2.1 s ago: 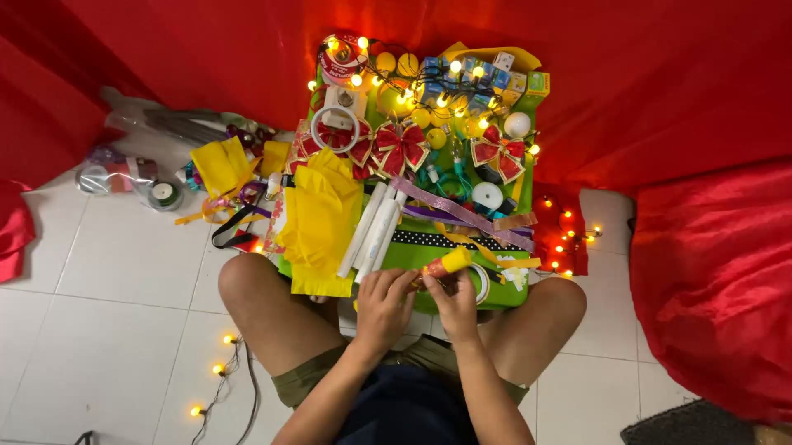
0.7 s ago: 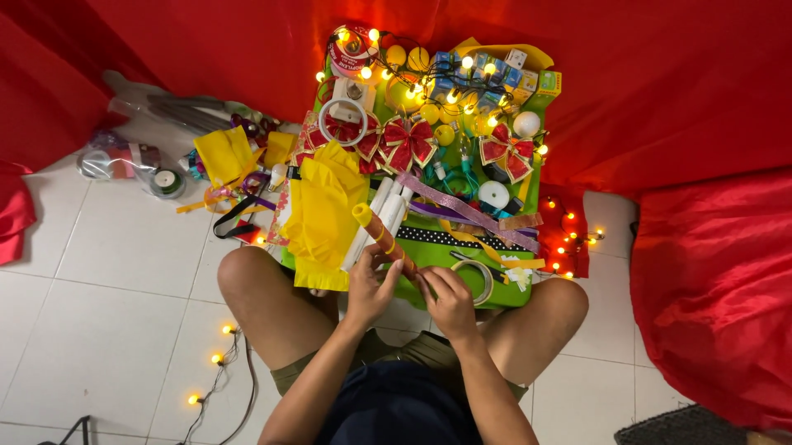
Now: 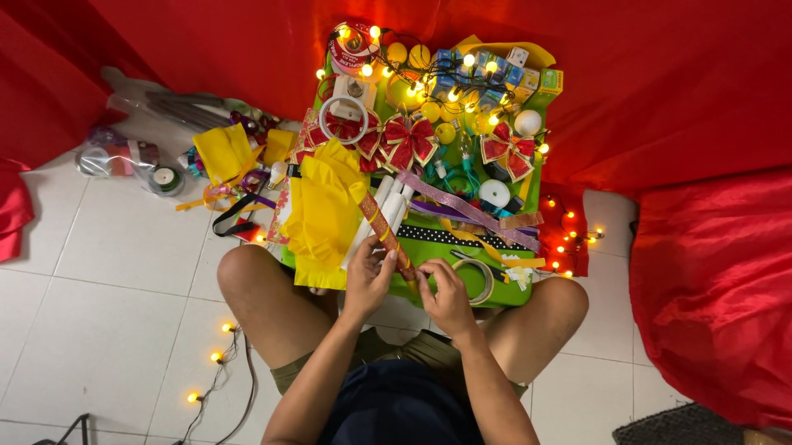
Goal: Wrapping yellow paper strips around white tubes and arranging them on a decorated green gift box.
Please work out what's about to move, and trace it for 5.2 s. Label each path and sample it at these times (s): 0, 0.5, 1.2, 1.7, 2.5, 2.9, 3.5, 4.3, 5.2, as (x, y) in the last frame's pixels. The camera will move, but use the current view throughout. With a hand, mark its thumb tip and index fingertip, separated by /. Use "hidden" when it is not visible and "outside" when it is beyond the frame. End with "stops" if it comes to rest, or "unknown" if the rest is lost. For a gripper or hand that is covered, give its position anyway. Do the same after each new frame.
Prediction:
copper glitter ribbon: (385, 234) (387, 238) (378, 246) (371, 261) (341, 260) (342, 257) (371, 258) (371, 243) (406, 277)
yellow paper sheet: (385, 234) (389, 243) (383, 248) (375, 263) (341, 261) (342, 257) (376, 261) (384, 261) (398, 274)
left hand: (394, 256)/(388, 237) (386, 254)/(389, 237) (388, 260)/(387, 231) (390, 271)/(387, 246) (365, 263)/(359, 249) (365, 260)/(359, 245) (392, 271)/(389, 246) (393, 272)/(389, 244) (424, 291)/(416, 266)
right hand: (420, 271)/(416, 272) (428, 270)/(420, 276) (427, 286)/(436, 268) (407, 292)/(407, 272) (529, 235)/(532, 231) (475, 241)/(493, 225) (434, 278)/(413, 273) (425, 293)/(418, 281) (430, 286)/(426, 286)

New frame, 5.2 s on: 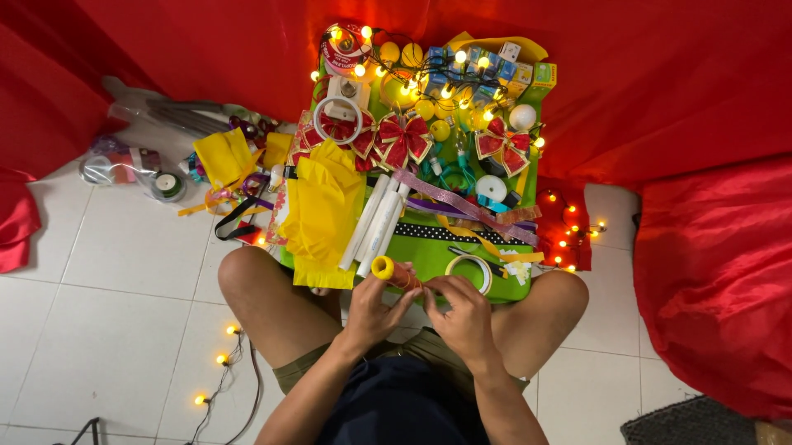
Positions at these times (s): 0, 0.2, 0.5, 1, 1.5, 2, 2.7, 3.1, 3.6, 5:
copper glitter ribbon: (402, 277) (393, 268) (386, 257) (376, 248) (377, 250) (377, 254) (491, 179) (339, 210) (348, 205) (370, 219)
yellow paper sheet: (395, 274) (393, 269) (393, 272) (392, 274) (390, 267) (400, 267) (460, 221) (400, 246) (397, 264) (413, 272)
left hand: (421, 290)/(412, 266) (413, 289)/(405, 257) (397, 290)/(401, 251) (386, 277)/(402, 255) (394, 281)/(400, 249) (323, 256)/(346, 242) (303, 260)/(298, 252) (353, 262)/(349, 242) (349, 251)/(340, 233) (323, 251)/(329, 232)
right hand: (427, 286)/(423, 285) (427, 292)/(423, 292) (428, 304)/(424, 306) (445, 273)/(424, 270) (425, 303)/(407, 295) (446, 291)/(436, 311) (487, 257)/(470, 259) (426, 289)/(425, 270) (430, 299)/(429, 280) (444, 310)/(430, 293)

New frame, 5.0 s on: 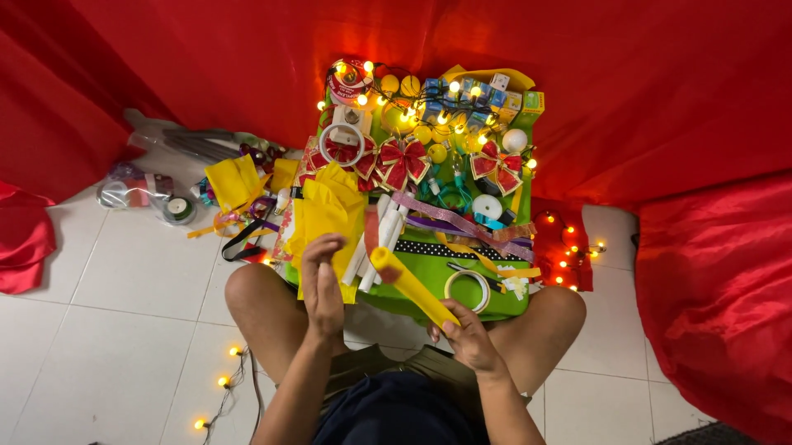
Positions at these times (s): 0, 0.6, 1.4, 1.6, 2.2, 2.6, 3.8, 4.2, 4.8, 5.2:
copper glitter ribbon: (374, 237) (403, 307) (432, 303) (414, 338) (418, 355) (420, 353) (478, 238) (463, 193) (483, 225) (465, 225)
yellow paper sheet: (415, 288) (416, 297) (415, 297) (410, 297) (410, 313) (408, 314) (233, 297) (248, 294) stops
left hand: (329, 265)/(336, 246) (396, 317)/(399, 278) (418, 313)/(410, 283) (410, 311)/(408, 281) (413, 307)/(414, 281) (410, 306)/(412, 282) (197, 290)/(197, 264) (216, 287)/(217, 259) stops
right hand: (444, 324)/(431, 309) (442, 324)/(425, 322) (417, 308)/(440, 278) (437, 301)/(443, 278) (427, 286)/(425, 285) (430, 285)/(429, 284) (523, 214)/(520, 209) (522, 162)/(520, 159) (566, 212)/(567, 217) (564, 235)/(586, 242)

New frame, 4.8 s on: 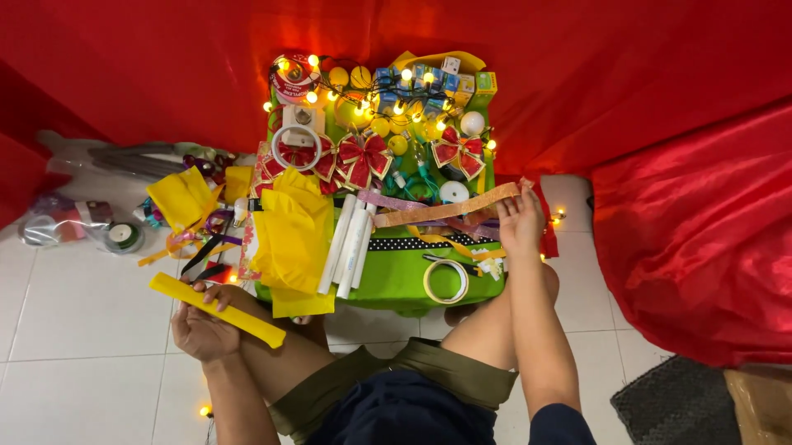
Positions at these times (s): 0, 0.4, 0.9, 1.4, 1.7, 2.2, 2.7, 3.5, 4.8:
copper glitter ribbon: (448, 209) (429, 211) stops
yellow paper sheet: (218, 309) (215, 310) (329, 308) (365, 291) (365, 288) (364, 289) (360, 282) (370, 289) (372, 292)
left hand: (180, 308)/(179, 279) (176, 309)/(174, 279) (306, 285)/(307, 259) (343, 284)/(340, 260) (347, 286)/(340, 259) (360, 294)/(340, 262) (360, 286)/(333, 256) (366, 287)/(340, 257) (365, 284)/(347, 260)
right hand: (526, 183)/(527, 187) (526, 205)/(546, 209) (385, 319)/(372, 297) (397, 316)/(382, 306) (392, 320)/(383, 302) (392, 321)/(383, 303) (396, 316)/(392, 302) (390, 297)/(382, 294) (401, 290)/(394, 294)

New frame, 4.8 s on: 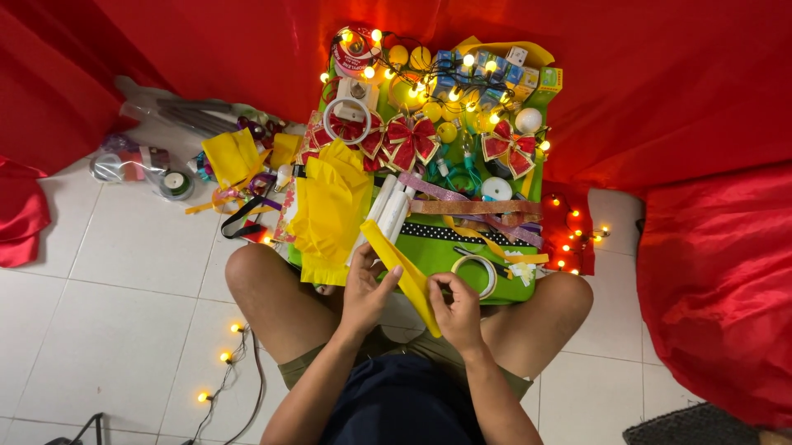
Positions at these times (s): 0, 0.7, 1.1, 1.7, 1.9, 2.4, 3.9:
yellow paper sheet: (403, 278) (395, 281) (399, 287) (422, 292) (425, 292) (426, 324) (405, 286)
white tube: hidden hidden (403, 293) (411, 309) (414, 314) (422, 327) (411, 287)
left hand: (398, 269)/(384, 243) (387, 267)/(377, 241) (384, 268)/(375, 238) (426, 304)/(421, 272) (426, 306)/(424, 274) (421, 313)/(428, 281) (401, 285)/(393, 262)
right hand: (433, 281)/(425, 284) (424, 305)/(421, 297) (435, 318)/(432, 294) (441, 283)/(440, 268) (450, 275)/(446, 266) (443, 274)/(437, 268) (417, 319)/(416, 299)

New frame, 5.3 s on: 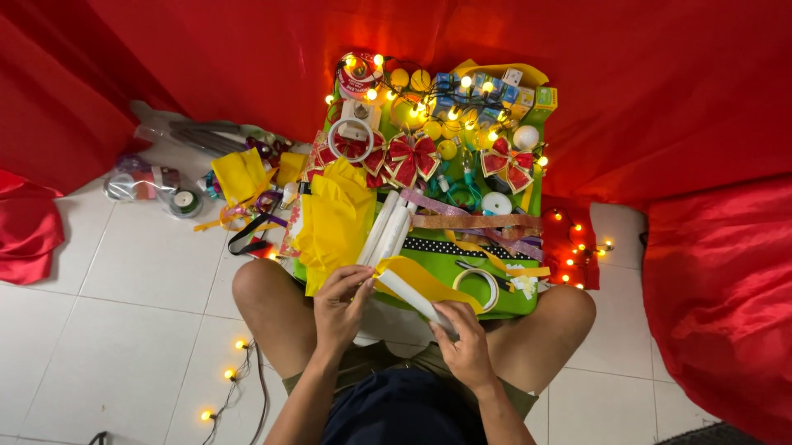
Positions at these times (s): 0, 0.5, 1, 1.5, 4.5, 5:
yellow paper sheet: (423, 283) (390, 265) (380, 261) (353, 268) (348, 222) (348, 222)
white tube: (416, 299) (426, 284) (424, 284) (455, 283) (409, 266) (406, 266)
left hand: (373, 283)/(375, 272) (359, 276)/(356, 275) (355, 273)/(354, 270) (319, 269)/(320, 263) unknown
right hand: (431, 328)/(433, 304) (432, 319)/(432, 296) (425, 318)/(429, 295) (455, 306)/(453, 284) (405, 275)/(424, 257) (407, 276)/(425, 255)

